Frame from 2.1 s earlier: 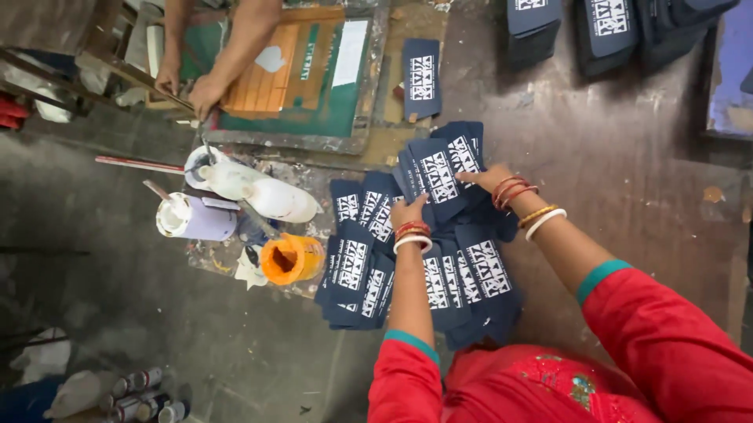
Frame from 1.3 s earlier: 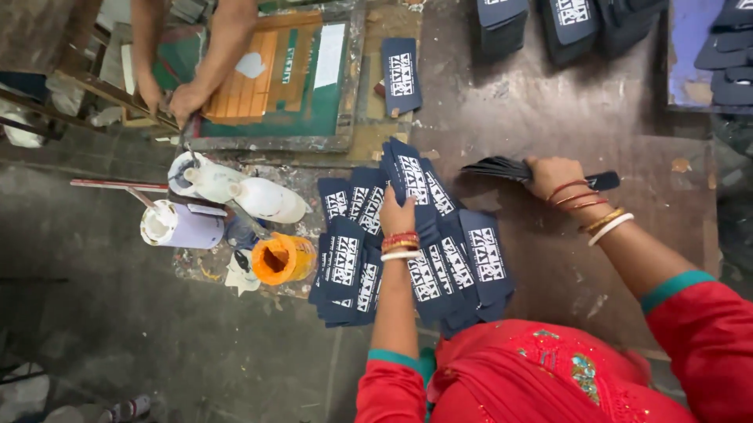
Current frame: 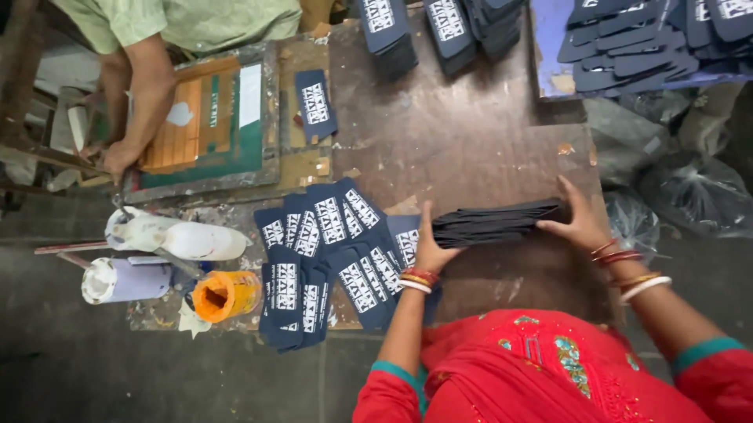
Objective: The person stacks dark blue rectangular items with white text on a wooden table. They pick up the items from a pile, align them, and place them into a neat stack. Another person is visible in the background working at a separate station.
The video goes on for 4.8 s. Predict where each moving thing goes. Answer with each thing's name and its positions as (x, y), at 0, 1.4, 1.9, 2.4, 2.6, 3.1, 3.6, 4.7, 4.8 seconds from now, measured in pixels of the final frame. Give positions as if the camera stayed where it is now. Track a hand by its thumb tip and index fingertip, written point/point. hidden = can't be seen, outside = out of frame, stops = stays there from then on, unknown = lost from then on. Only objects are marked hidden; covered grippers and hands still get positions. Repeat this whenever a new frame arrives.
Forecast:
bunch of navy printed fabric pieces: (497, 223) (511, 219) outside (467, 56) hidden hidden hidden hidden hidden
bunch of navy printed fabric pieces: (374, 282) (374, 282) (374, 282) (374, 282) (374, 282) (385, 272) (400, 283) (425, 269) (417, 276)
left hand: (470, 242)/(434, 200) (440, 207)/(424, 182) (376, 297)/(367, 291) (364, 298)/(358, 294) (355, 297)/(343, 299) (400, 281)/(368, 283) (408, 288)/(393, 290) (303, 300)/(272, 299) (318, 300)/(281, 298)
right hand: (523, 232)/(531, 186) (542, 220)/(534, 205) (480, 18)/(483, 12) (477, 110)/(473, 119) (461, 225)/(459, 227) (417, 257)/(429, 235) (418, 273)/(436, 253) (467, 272)/(467, 251) (441, 276)/(446, 250)

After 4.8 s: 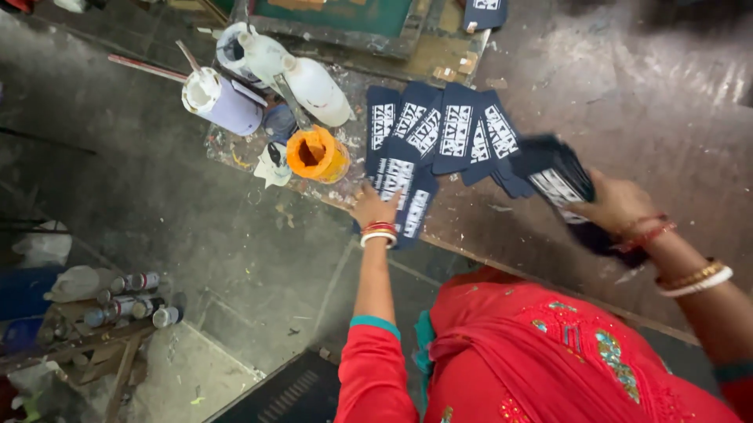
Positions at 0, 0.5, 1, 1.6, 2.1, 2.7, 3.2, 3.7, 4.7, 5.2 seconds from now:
bunch of navy printed fabric pieces: (567, 194) (471, 199) (507, 224) (637, 208) (640, 221) (653, 216) (645, 213) (648, 202) outside hidden
left hand: (402, 190)/(362, 176) (439, 202)/(433, 215) (507, 238)/(495, 222) (559, 223)/(508, 185) (599, 238)/(631, 185) (590, 242)/(540, 191) (583, 224)/(589, 199) (594, 225)/(569, 164) (454, 210)/(451, 199) (400, 155)/(391, 149)
right hand: (565, 205)/(579, 176) (477, 208)/(505, 188) (526, 214)/(529, 200) (656, 232)/(671, 184) (651, 246)/(632, 186) (667, 244)/(707, 177) (664, 227)/(690, 164) (652, 234)/(699, 159) outside (664, 25)/(648, 43)

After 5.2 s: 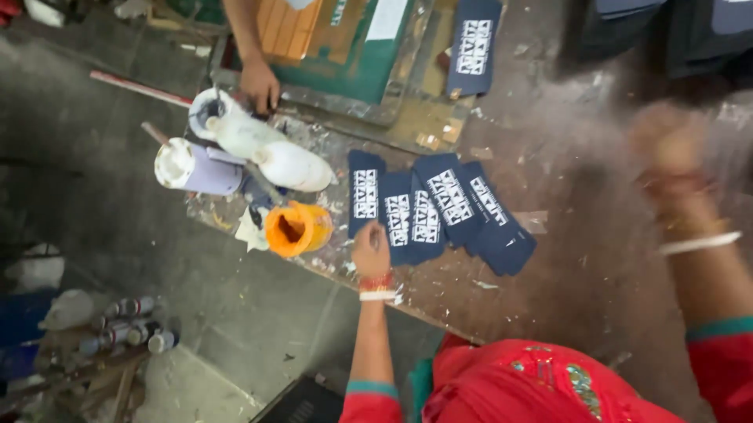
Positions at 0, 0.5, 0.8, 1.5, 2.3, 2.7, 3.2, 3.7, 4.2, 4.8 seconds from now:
bunch of navy printed fabric pieces: (435, 209) (457, 236) (495, 243) (446, 260) (475, 291) (510, 275) (526, 263) (598, 294) outside outside
left hand: (383, 229)/(374, 222) (440, 240)/(405, 216) (423, 266)/(390, 254) (423, 256)/(429, 261) (447, 296)/(416, 261) (486, 279)/(473, 252) (490, 276)/(486, 259) (478, 251)/(473, 228) (472, 250)/(474, 243) (463, 231)/(466, 226)
right hand: (642, 125)/(626, 135) (475, 234)/(503, 216) (507, 243)/(520, 229) (456, 257)/(481, 232) (487, 301)/(474, 273) (532, 290)/(537, 265) (559, 274)/(567, 251) (640, 300)/(621, 286) outside (672, 277)/(675, 271)

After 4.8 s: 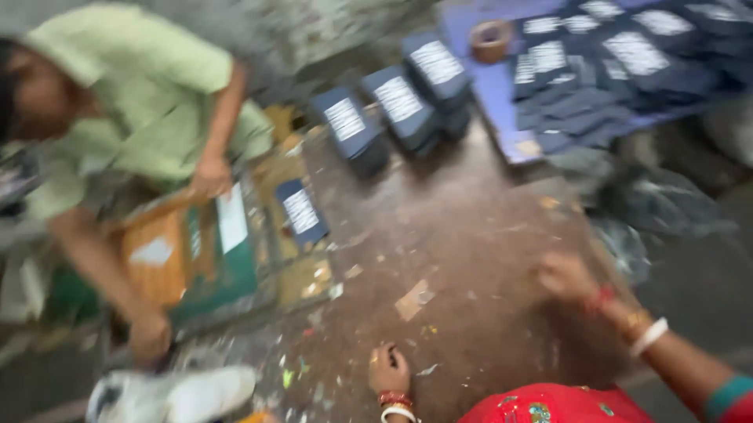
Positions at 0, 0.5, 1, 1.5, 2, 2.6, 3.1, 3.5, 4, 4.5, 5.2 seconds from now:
left hand: (394, 349)/(393, 344) (375, 323)/(369, 316) (694, 346)/(703, 330) (726, 308)/(733, 299) (673, 158)/(677, 152) outside outside outside outside outside outside
right hand: (541, 277)/(539, 272) outside outside outside outside outside outside outside outside outside outside

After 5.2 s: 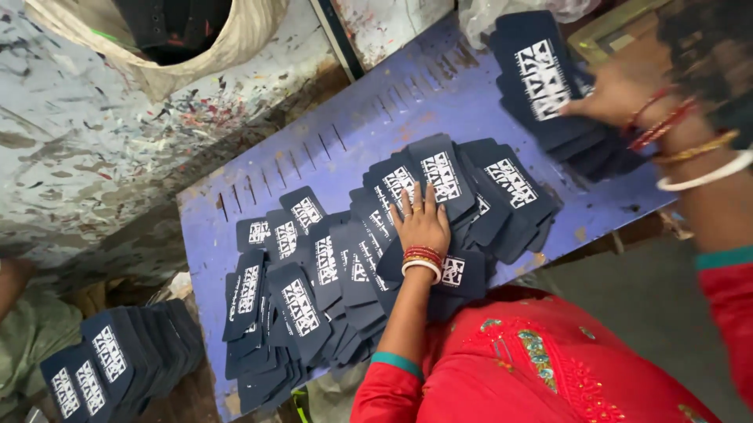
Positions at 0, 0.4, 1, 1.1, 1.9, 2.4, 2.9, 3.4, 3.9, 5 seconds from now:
bunch of navy printed fabric pieces: (553, 94) (536, 135) (556, 142) (562, 129) (564, 118) (541, 82) (526, 80) stops
bunch of navy printed fabric pieces: hidden hidden hidden hidden hidden (450, 160) (439, 162) (395, 164) (515, 130) (546, 138)
left hand: (441, 207)/(428, 185) (489, 181)/(454, 135) (523, 157)/(514, 117) (520, 146)/(513, 110) (515, 130)/(514, 97) (431, 106)/(401, 63) (427, 225)/(405, 202) (432, 225)/(411, 202) (456, 215)/(406, 184) (524, 146)/(512, 128)
right hand: (561, 117)/(585, 86) (570, 145)/(561, 128) (565, 168)/(580, 131) (578, 156)/(594, 126) (600, 128)/(613, 107) (556, 103)/(553, 102) (447, 164)/(480, 166) (433, 187)/(438, 164) (543, 140)/(534, 107) (575, 156)/(591, 115)

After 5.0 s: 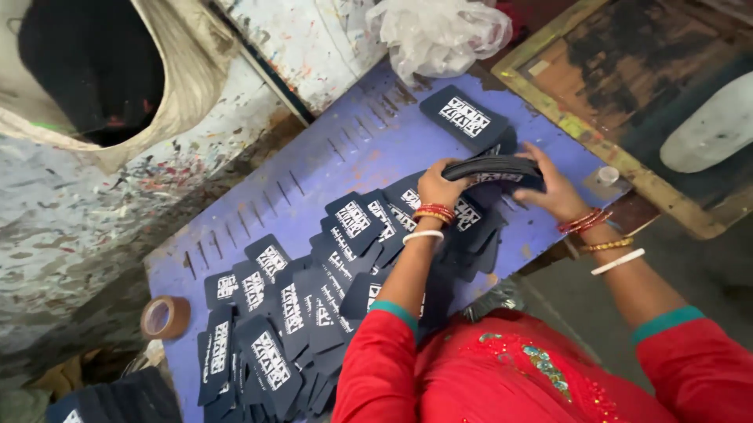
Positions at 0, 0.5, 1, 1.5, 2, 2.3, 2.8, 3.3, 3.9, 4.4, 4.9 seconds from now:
bunch of navy printed fabric pieces: (492, 173) (509, 187) (496, 122) (471, 108) (463, 111) stops
bunch of navy printed fabric pieces: hidden hidden hidden (357, 222) (351, 226) (339, 224) (447, 168) (425, 183) (457, 209) (476, 196) (486, 179)
left hand: (475, 180)/(461, 165) (479, 200)/(454, 156) (455, 126)/(420, 80) (334, 262)/(317, 247) (397, 284)/(361, 262) (403, 289)/(364, 263) (399, 264)/(359, 245) (444, 229)/(432, 208) (434, 228)/(399, 189) (437, 216)/(421, 192) (460, 193)/(446, 170)
right hand: (522, 185)/(531, 145) (537, 197)/(543, 155) (531, 144)/(534, 123) (499, 117)/(519, 104) (370, 217)/(395, 220) (369, 235)/(376, 224) (468, 160)/(464, 149) (457, 206)/(448, 167) (485, 199)/(472, 176) (518, 191)/(524, 153) (523, 185)/(525, 155)

